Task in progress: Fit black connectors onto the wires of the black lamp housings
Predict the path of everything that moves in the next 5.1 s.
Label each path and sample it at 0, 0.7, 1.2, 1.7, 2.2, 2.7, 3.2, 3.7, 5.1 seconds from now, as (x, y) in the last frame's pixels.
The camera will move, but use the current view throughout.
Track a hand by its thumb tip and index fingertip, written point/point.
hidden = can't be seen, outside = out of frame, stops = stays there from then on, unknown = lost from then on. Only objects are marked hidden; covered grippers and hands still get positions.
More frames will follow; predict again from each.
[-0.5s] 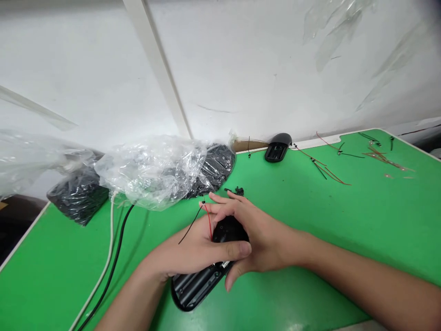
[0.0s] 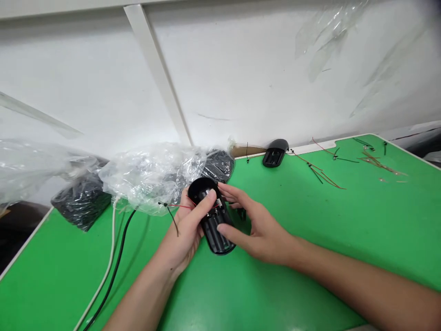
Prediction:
black lamp housing with red wire: (213, 216) (225, 200) (224, 203) (221, 208) (221, 208) (222, 209) (213, 214) (213, 207) (217, 212)
left hand: (215, 192)/(211, 188) (195, 187)/(211, 174) (207, 192)/(211, 190) (212, 192)/(215, 186) (212, 194)/(214, 185) (212, 195)/(212, 187) (205, 196)/(202, 205) (201, 188)/(204, 196) (209, 196)/(209, 204)
right hand: (221, 231)/(219, 185) (235, 201)/(223, 198) (233, 206)/(231, 203) (230, 213)/(228, 210) (230, 213)/(228, 210) (231, 213)/(230, 210) (230, 218)/(225, 216) (225, 213)/(224, 198) (227, 212)/(228, 203)

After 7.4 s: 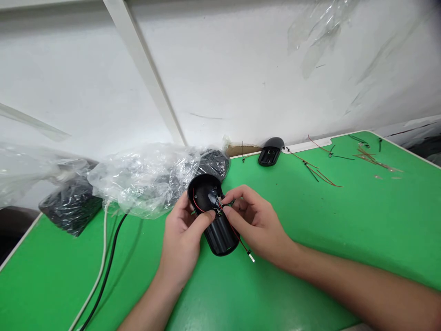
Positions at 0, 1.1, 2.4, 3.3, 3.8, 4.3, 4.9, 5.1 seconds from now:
black lamp housing with red wire: (271, 151) (271, 151) (271, 151) (271, 151) (271, 151) (271, 151) (281, 141) (263, 140)
left hand: (213, 209)/(208, 197) (213, 210)/(210, 209) (202, 190)/(211, 206) (205, 192)/(212, 206) (207, 192)/(213, 205) (208, 194)/(213, 209) stops
right hand: (226, 209)/(224, 205) (226, 204)/(229, 184) unknown

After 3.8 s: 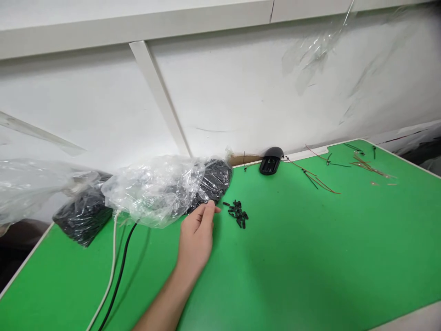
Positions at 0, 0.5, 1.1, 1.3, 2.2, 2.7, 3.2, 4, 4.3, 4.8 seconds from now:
black lamp housing with red wire: (271, 161) (271, 161) (281, 153) (265, 154) (232, 220) (232, 217) (232, 218) (227, 220) (223, 220) (199, 211)
left hand: (215, 202)/(219, 214) (216, 203)/(219, 217) (218, 205)/(221, 220) (215, 206)/(221, 218) (224, 210)/(214, 227) (225, 210)/(216, 227) (224, 210)/(218, 227) (252, 230)/(233, 206) (236, 222)/(225, 206) (210, 208)/(205, 204)

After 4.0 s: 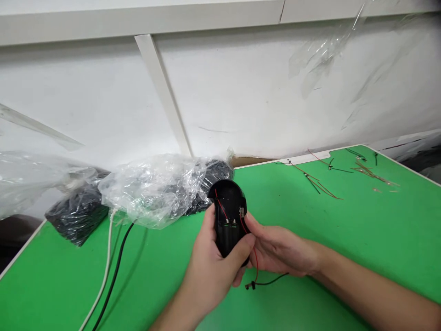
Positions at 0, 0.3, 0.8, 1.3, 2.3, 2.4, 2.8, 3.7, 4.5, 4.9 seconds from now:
black lamp housing with red wire: (230, 222) (224, 222) (200, 211) (210, 215) (215, 221) (215, 221) (217, 222) (220, 227) (222, 228) (223, 228)
small black connector: hidden hidden hidden (246, 216) (256, 217) (256, 217) (254, 214) (238, 219) stops
left hand: (255, 233)/(234, 208) (237, 225)/(226, 207) (211, 209)/(205, 205) (221, 214)/(214, 207) (227, 219)/(218, 208) (227, 219)/(218, 209) (229, 220)/(221, 209) (234, 219)/(221, 215) stops
right hand: (243, 213)/(213, 222) (248, 203)/(212, 222) (255, 209)/(248, 206) (251, 221)/(245, 218) (259, 220)/(250, 211) (264, 220)/(253, 213) (258, 216)/(257, 216) (241, 227)/(238, 223) (240, 224)/(241, 216) (239, 224)/(241, 217)

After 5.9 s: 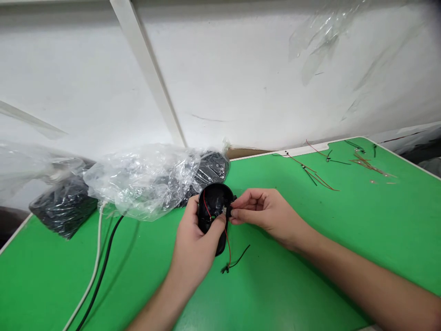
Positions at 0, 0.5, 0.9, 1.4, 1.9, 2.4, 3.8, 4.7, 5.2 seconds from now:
black lamp housing with red wire: (214, 219) (215, 219) (216, 218) (215, 219) (215, 219) (214, 221) (217, 219) (216, 223) (207, 233)

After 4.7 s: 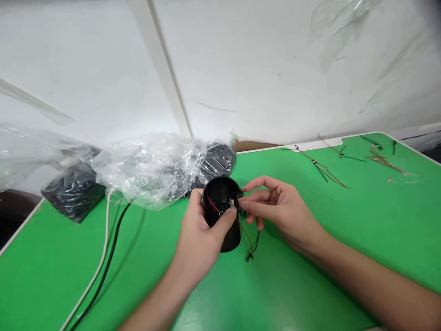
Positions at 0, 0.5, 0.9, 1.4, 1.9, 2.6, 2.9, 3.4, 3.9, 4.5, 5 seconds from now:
black lamp housing with red wire: (222, 214) (213, 224) (218, 230) (227, 235) (227, 236) (227, 243) (227, 242) (220, 226) (220, 230) (219, 224) (230, 224)
left hand: (238, 206)/(220, 198) (232, 202)/(226, 201) (238, 207)/(229, 202) (208, 197)/(236, 204) (239, 199)/(240, 210) (240, 206)/(242, 217) (239, 204)/(240, 215) (220, 189)/(219, 197) (229, 207)/(209, 189) (193, 185)/(220, 187) (199, 188)/(219, 180)
right hand: (240, 207)/(244, 195) (237, 214)/(233, 199) (234, 225)/(242, 238) (238, 229)/(250, 240) (239, 232)/(254, 242) (240, 241)/(257, 249) (239, 240)/(256, 249) (227, 227)/(245, 244) (226, 235)/(249, 249) (233, 203)/(221, 248) (240, 196)/(218, 242)

